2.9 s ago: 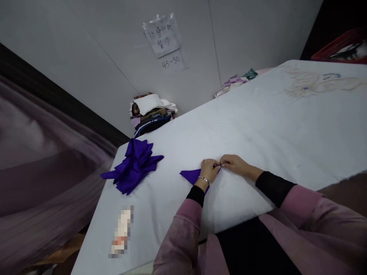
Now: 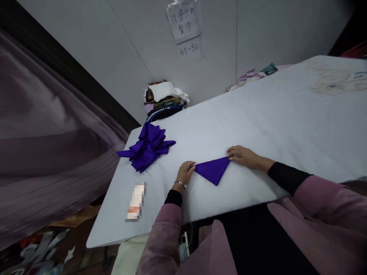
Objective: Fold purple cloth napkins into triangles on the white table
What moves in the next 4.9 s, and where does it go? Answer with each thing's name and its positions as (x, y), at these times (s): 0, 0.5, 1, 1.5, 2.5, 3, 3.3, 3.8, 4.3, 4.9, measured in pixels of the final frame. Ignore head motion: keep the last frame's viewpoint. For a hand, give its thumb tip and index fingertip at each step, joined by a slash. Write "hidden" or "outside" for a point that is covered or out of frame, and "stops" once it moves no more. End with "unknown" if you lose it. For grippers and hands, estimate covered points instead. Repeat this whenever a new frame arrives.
left hand: (193, 167)/(196, 163) (195, 167)/(196, 167) (194, 166)/(195, 167) (194, 166)/(196, 166) (189, 169)/(192, 163) (189, 170)/(196, 167) (194, 170)/(199, 164) (230, 178)/(227, 162) stops
right hand: (230, 158)/(228, 159) (230, 159)/(228, 160) (232, 158)/(230, 160) (233, 156)/(231, 159) (234, 155)/(231, 158) (233, 156)/(231, 158) (234, 155)/(229, 156) (233, 156)/(229, 156) (215, 177)/(209, 159) (219, 173)/(218, 155)

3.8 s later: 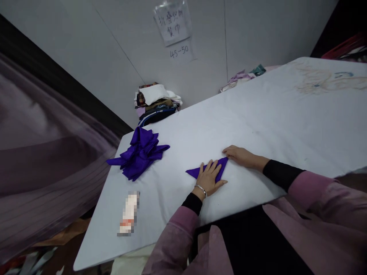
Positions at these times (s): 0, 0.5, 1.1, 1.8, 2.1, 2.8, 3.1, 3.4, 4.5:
purple triangular folded napkin: (209, 171) (209, 171) (208, 173) (211, 174) (215, 170) (219, 170) stops
left hand: (227, 182)/(223, 165) (223, 181)/(223, 165) (225, 182)/(222, 164) (191, 175)/(190, 169) (191, 176)/(192, 172) (200, 179)/(201, 180) (200, 183)/(203, 181) (197, 181)/(203, 180) (231, 176)/(217, 160)
right hand: (229, 158)/(224, 158) (211, 181)/(205, 163) (215, 177)/(213, 158) (218, 178)/(215, 158) (222, 173)/(216, 155) (227, 168)/(217, 153) (227, 168)/(217, 153) (227, 168)/(217, 153) (226, 161)/(218, 148)

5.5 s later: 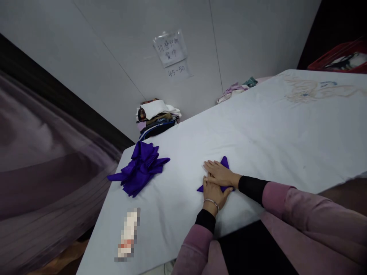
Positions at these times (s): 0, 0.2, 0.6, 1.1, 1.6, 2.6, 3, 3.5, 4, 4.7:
left hand: (232, 188)/(219, 172) (232, 188)/(217, 172) (232, 187)/(217, 171) (201, 185)/(192, 179) (216, 170)/(208, 164) (201, 190)/(200, 189) (199, 190)/(203, 191) (200, 193)/(200, 191) (198, 192)/(201, 193) (198, 196)/(202, 192)
right hand: (206, 178)/(203, 164) (207, 172)/(207, 160) (212, 164)/(212, 154) stops

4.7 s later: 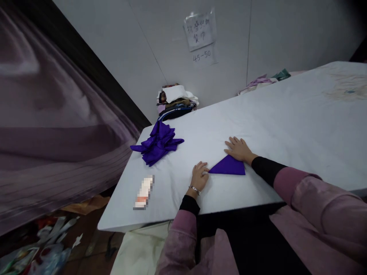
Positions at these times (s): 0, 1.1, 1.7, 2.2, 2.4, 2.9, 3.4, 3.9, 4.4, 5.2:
left hand: (206, 175)/(210, 173) (256, 192)/(244, 169) (228, 160)/(220, 152) (212, 163)/(209, 156) (216, 158)/(212, 151) (221, 154)/(217, 148) (220, 156)/(217, 149) (214, 158)/(209, 152) (221, 153)/(219, 151) (233, 146)/(234, 147)

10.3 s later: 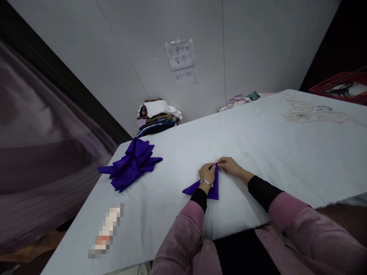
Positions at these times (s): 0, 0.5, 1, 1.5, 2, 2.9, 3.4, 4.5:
left hand: (214, 165)/(216, 164) (216, 166)/(216, 165) (216, 167)/(216, 165) (216, 168)/(217, 166) (216, 167)/(217, 166) (215, 173)/(219, 168) (220, 177)/(222, 170) (199, 192)/(196, 180)
right hand: (218, 165)/(217, 165) (219, 165)/(218, 166) (220, 165)/(218, 166) (220, 165)/(218, 166) (219, 165)/(214, 164) (219, 165)/(217, 167) (221, 163)/(217, 161) (210, 183)/(209, 168)

